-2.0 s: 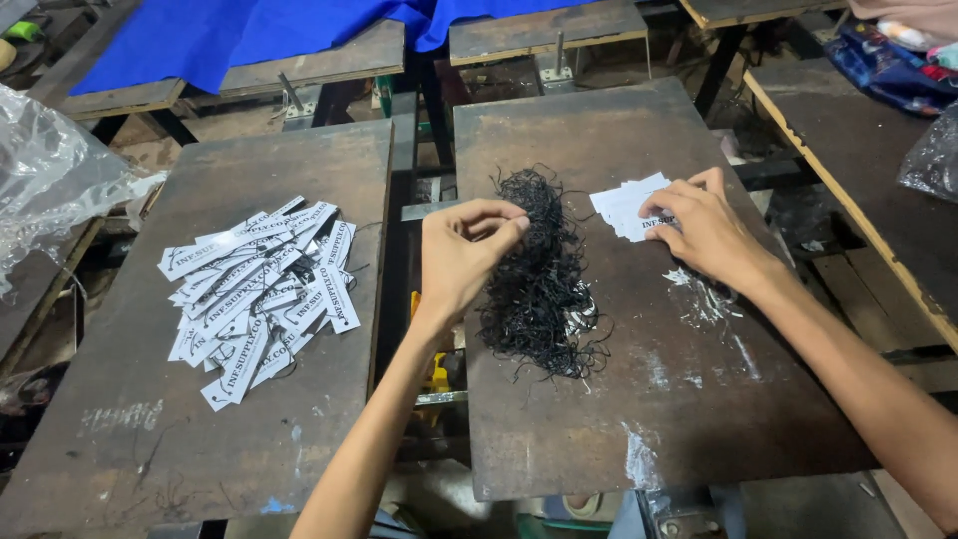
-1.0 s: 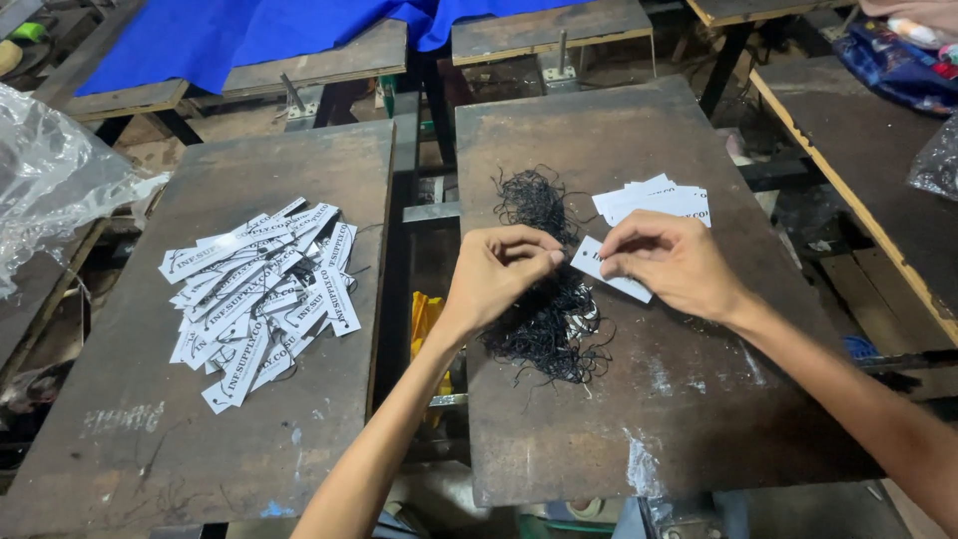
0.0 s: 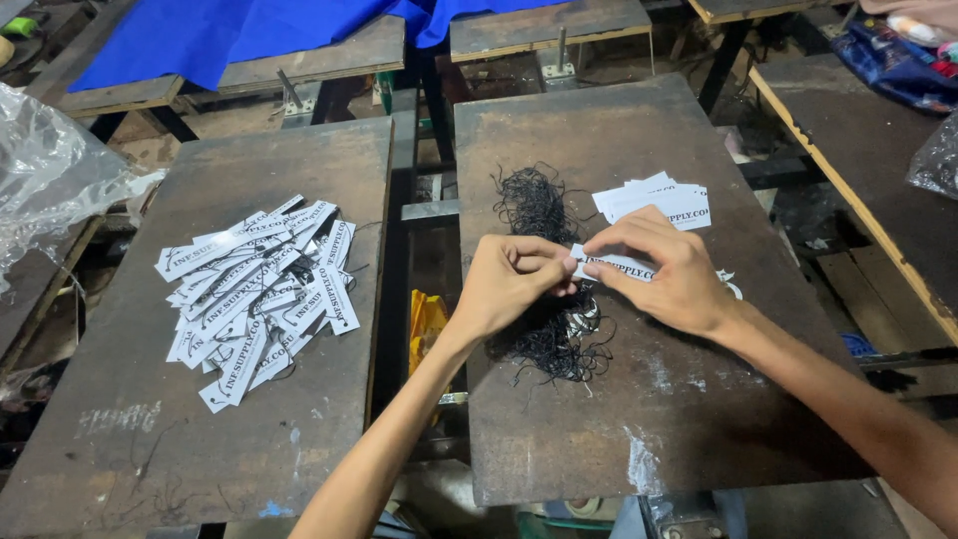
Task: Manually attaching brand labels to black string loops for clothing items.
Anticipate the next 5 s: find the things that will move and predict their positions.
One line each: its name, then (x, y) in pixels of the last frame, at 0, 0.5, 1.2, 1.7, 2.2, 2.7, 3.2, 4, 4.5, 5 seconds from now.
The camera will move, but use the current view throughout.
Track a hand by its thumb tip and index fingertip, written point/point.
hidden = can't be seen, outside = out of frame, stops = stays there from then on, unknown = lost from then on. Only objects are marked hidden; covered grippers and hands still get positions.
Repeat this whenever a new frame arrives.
white INF.SUPPLY.CO label: (617, 269) (607, 262) (562, 229) (560, 219) (535, 190) (539, 229) (562, 251) (533, 199) (328, 171) (228, 247)
black string loop: (576, 264) (576, 253) (575, 198) (575, 191) (534, 231) (552, 235) (571, 228) (498, 191) (285, 181) hidden
left hand: (573, 267)/(580, 256) (563, 260)/(570, 251) (511, 225)/(515, 225) (513, 216)/(518, 219) (489, 202)/(498, 208) (494, 215)/(499, 218) (516, 227)/(525, 230) (494, 200)/(498, 199) (289, 177)/(294, 173) (163, 253)/(143, 260)
right hand: (592, 268)/(583, 254) (596, 252)/(592, 249) (642, 175)/(647, 172) (644, 183)/(646, 175) (591, 268)/(582, 264) (621, 247)/(619, 241) (645, 204)/(645, 204) (600, 264)/(595, 257) (608, 250)/(604, 245) (604, 250)/(605, 246)

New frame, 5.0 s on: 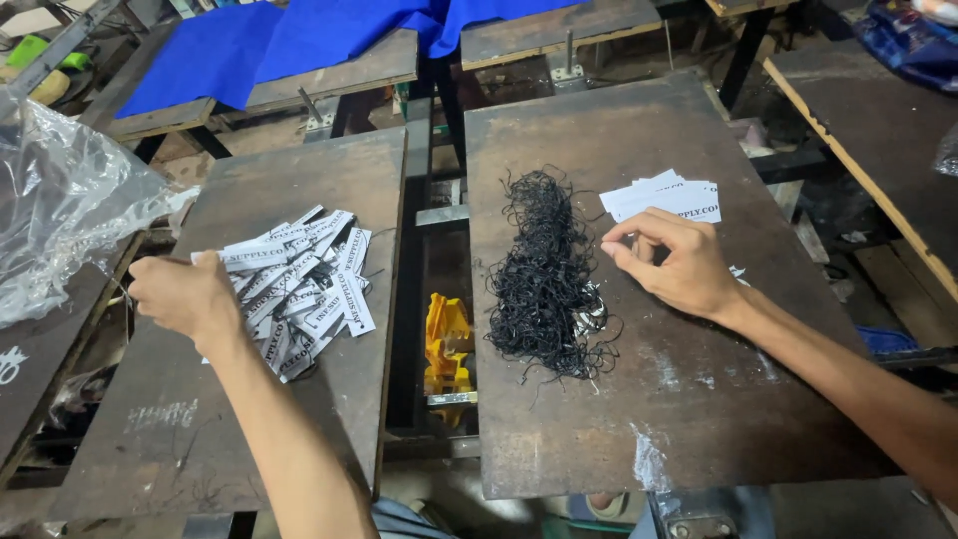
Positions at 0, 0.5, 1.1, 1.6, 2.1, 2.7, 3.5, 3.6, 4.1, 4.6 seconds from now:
black string loop: hidden hidden (596, 358) (579, 277) (585, 286) (567, 289) (573, 304) (573, 304) (573, 276) (565, 308)
left hand: (197, 263)/(180, 270) (368, 204)/(374, 197) (551, 279)/(548, 269) (566, 267)/(580, 284) (578, 280)/(593, 263) (572, 244)/(597, 305) (583, 296)/(589, 259) (581, 297)/(587, 252) (572, 245)/(596, 279) (575, 262)/(581, 241)
right hand: (607, 249)/(608, 245) (614, 257)/(606, 254) (607, 354)/(593, 355) (598, 282)/(588, 277) (587, 291)/(576, 289) (587, 297)/(571, 294) (574, 328)/(559, 327) (574, 327)/(557, 328) (583, 293)/(574, 298) (569, 354)/(562, 360)

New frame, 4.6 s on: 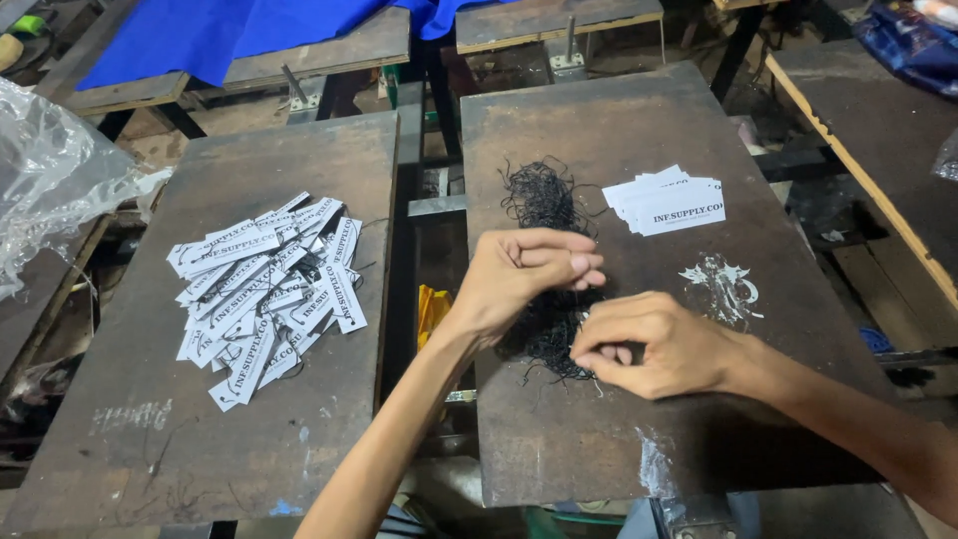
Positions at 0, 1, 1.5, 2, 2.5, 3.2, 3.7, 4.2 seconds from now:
white INF.SUPPLY.CO label: (681, 214) (681, 214) (681, 214) (681, 214) (683, 213) (657, 228) (633, 257) (627, 265)
black string loop: (578, 310) (560, 249) (557, 244) (550, 235) (545, 229) (544, 230) (577, 262) (579, 270)
left hand: (590, 262)/(595, 239) (563, 241)/(557, 226) (559, 236)/(554, 228) (545, 230)/(544, 214) (542, 222)/(542, 214) (543, 223)/(546, 216) (575, 259)/(585, 252) (582, 271)/(593, 260)
right hand: (581, 358)/(573, 364) (666, 227)/(662, 215) (665, 220)/(664, 212) (669, 218)/(669, 207) (665, 218)/(663, 214) (643, 227)/(641, 217) (615, 253)/(608, 239) (608, 258)/(599, 248)

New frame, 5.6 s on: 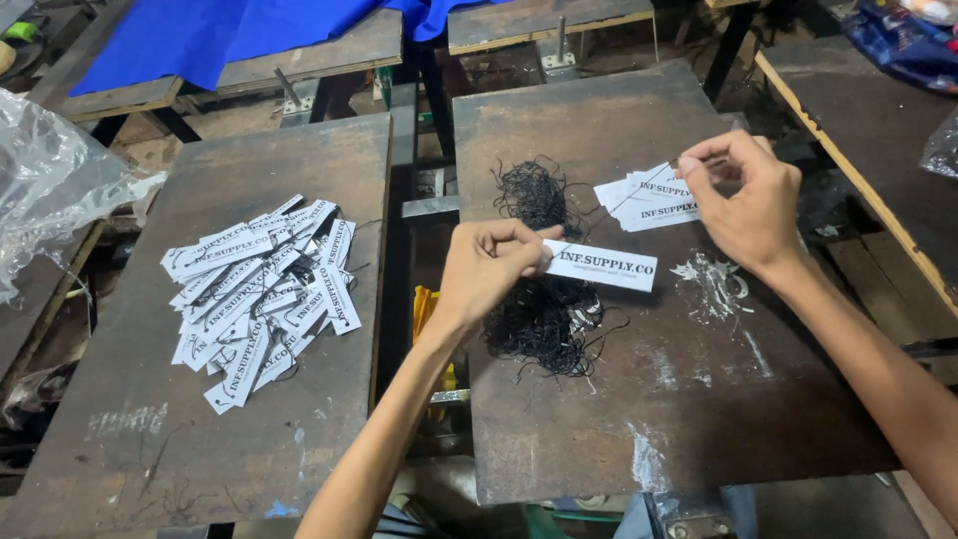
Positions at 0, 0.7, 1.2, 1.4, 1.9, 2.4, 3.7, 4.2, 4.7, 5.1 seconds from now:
white INF.SUPPLY.CO label: (599, 265) (523, 186) (555, 256) (567, 250) (558, 241) (539, 248) hidden (216, 288) stops
black string loop: (614, 201) (539, 240) (581, 216) (580, 222) (551, 249) (521, 232) hidden hidden hidden hidden
black string loop: hidden hidden hidden hidden hidden hidden (604, 339) (601, 344) (597, 349) (588, 323)
left hand: (549, 263)/(549, 268) (489, 199)/(495, 200) (517, 233)/(531, 232) (518, 230)/(530, 228) (512, 225)/(518, 228) (494, 220)/(503, 221) (278, 179)/(281, 173) (428, 213)/(432, 215) (499, 326)/(509, 317) (583, 332)/(582, 299)
right hand: (686, 163)/(688, 163) (605, 282)/(604, 283) (655, 207)/(656, 207) (646, 199)/(653, 197) (603, 269)/(599, 268) (614, 248)/(602, 244) (617, 321)/(609, 324) (618, 332)/(614, 336) (615, 349)/(616, 350) (603, 324)/(593, 315)

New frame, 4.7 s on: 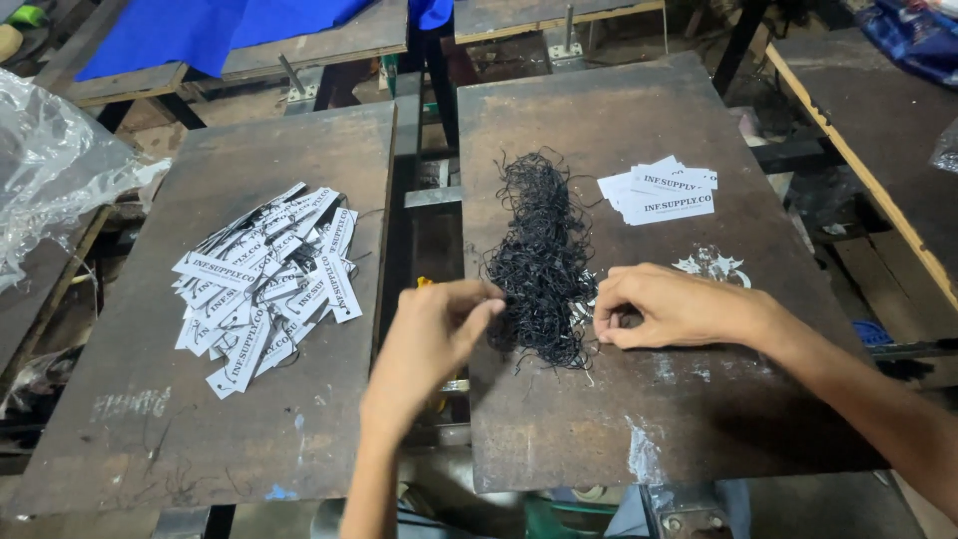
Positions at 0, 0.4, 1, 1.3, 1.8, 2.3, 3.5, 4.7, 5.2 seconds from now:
white INF.SUPPLY.CO label: (669, 208) (669, 208) (669, 208) (669, 208) (669, 208) (669, 208) (667, 210) (557, 323) (561, 327)
black string loop: (594, 341) (584, 314) (598, 317) (608, 345) (591, 337) (564, 336) (560, 336) (525, 327) (531, 321)
left hand: (495, 316)/(506, 308) (578, 323)/(579, 290) (593, 334)/(601, 325) (612, 355)/(592, 322) (588, 344)/(591, 340) (557, 331)/(559, 330) (554, 332)/(555, 325) (530, 318)/(535, 310) (527, 326)/(543, 312)
right hand: (612, 341)/(613, 342) (599, 315)/(589, 307) (616, 311)/(614, 291) (609, 341)/(611, 324) (605, 333)/(600, 324) (649, 222)/(649, 205) (664, 197)/(650, 171) (551, 311)/(540, 291) (555, 316)/(535, 300)

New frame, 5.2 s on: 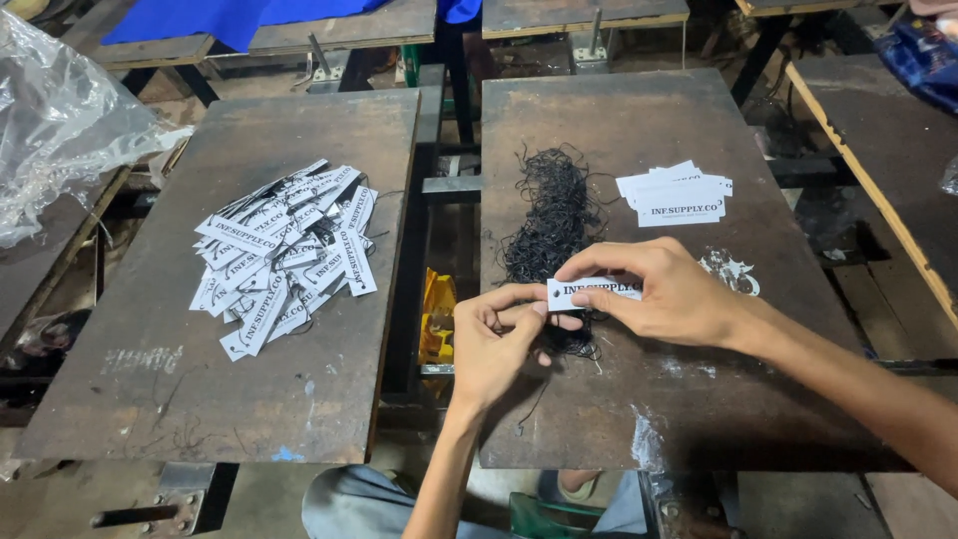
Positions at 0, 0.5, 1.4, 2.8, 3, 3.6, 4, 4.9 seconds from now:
white INF.SUPPLY.CO label: (594, 293) (599, 289) (578, 250) (568, 248) (570, 266) (544, 237) (466, 231) (223, 278)
black string loop: (549, 302) (553, 284) (574, 226) (549, 257) (564, 254) (533, 243) (430, 252) hidden
left hand: (546, 306)/(561, 295) (557, 290)/(566, 292) (522, 267)/(525, 280) (508, 254)/(519, 263) (508, 261)/(520, 269) (485, 259)/(497, 267) (421, 258)/(436, 261) (196, 282)/(193, 296)
right hand: (576, 296)/(557, 281) (573, 292)/(558, 288) (647, 187)/(651, 186) (608, 278)/(595, 274) (612, 226)/(609, 222) (606, 259)/(598, 253) (584, 282)/(577, 273) (553, 358)/(524, 330)

